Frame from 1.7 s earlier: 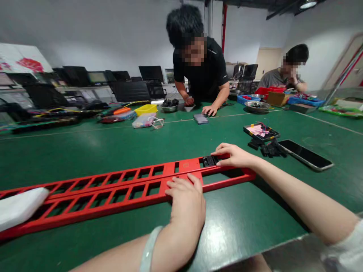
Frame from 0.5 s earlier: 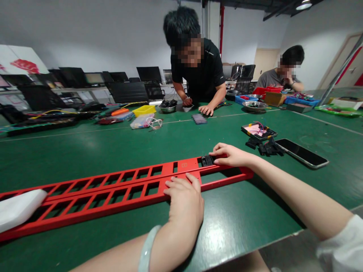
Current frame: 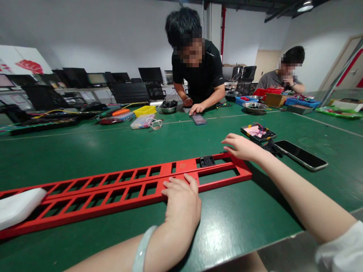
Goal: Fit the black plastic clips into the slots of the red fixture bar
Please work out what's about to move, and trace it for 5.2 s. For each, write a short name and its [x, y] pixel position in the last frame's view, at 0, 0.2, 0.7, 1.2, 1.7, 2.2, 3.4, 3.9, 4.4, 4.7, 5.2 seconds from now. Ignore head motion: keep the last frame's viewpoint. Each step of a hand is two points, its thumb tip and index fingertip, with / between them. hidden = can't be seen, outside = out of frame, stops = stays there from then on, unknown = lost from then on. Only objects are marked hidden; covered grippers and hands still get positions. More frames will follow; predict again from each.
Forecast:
black plastic clip: hidden hidden hidden [246, 143] [245, 143] [239, 138] [216, 157] stops
right hand: [226, 149]/[222, 147] [248, 143]/[249, 144] [254, 144]/[253, 142] [253, 148]/[244, 144] [250, 147]/[242, 142] [240, 145]/[237, 134] [219, 165]/[214, 155] [219, 165]/[213, 156] [219, 165]/[213, 157] [219, 165]/[213, 157] [217, 168]/[213, 159]

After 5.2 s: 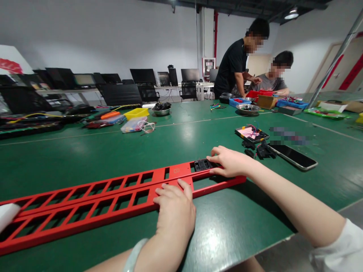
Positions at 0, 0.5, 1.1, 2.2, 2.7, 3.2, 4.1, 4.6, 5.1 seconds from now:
black plastic clip: hidden hidden [246, 144] [216, 153] [214, 153] [208, 156] [214, 149] [216, 151] [216, 161]
right hand: [212, 173]/[207, 163] [208, 172]/[210, 165] [252, 152]/[249, 150] [218, 156]/[214, 154] [215, 157]/[212, 154] [210, 160]/[207, 156] [216, 151]/[210, 143] [216, 159]/[212, 146] [220, 166]/[213, 156]

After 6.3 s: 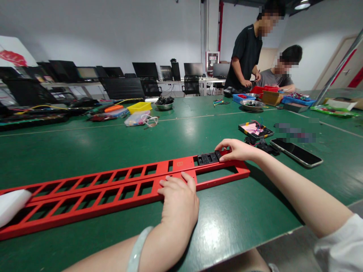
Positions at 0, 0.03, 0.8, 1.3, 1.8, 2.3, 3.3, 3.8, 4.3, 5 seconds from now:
right hand: [222, 161]/[216, 152] [222, 161]/[216, 152] [221, 162]/[216, 152] [222, 162]/[217, 154] [221, 159]/[215, 155] [221, 159]/[213, 150] [257, 148]/[256, 142] [262, 146]/[264, 142] [288, 139]/[288, 144] [249, 153]/[244, 151]

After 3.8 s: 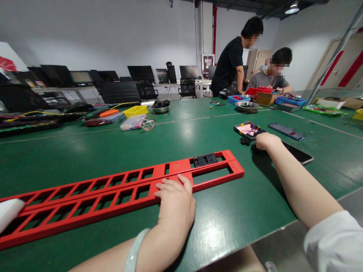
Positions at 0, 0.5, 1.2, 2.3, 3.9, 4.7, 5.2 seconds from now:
right hand: [257, 146]/[258, 142] [280, 139]/[281, 143] [244, 154]/[239, 152] [243, 151]/[235, 147] [239, 145]/[240, 140] [242, 145]/[242, 141] unknown

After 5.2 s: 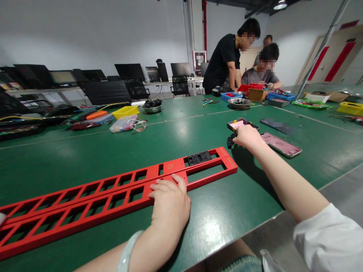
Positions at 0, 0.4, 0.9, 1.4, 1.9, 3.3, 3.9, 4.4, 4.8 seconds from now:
black plastic clip: hidden [233, 127] [230, 126] [213, 151] [213, 154] [196, 176] stops

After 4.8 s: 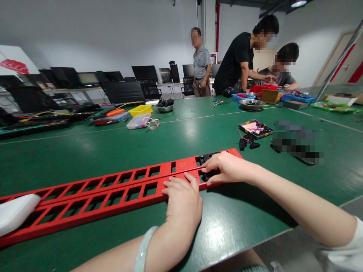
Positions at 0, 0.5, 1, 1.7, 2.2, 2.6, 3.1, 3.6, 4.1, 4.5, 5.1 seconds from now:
black plastic clip: hidden hidden hidden hidden hidden hidden [240, 143] [241, 144] [210, 169] [213, 172] [212, 173]

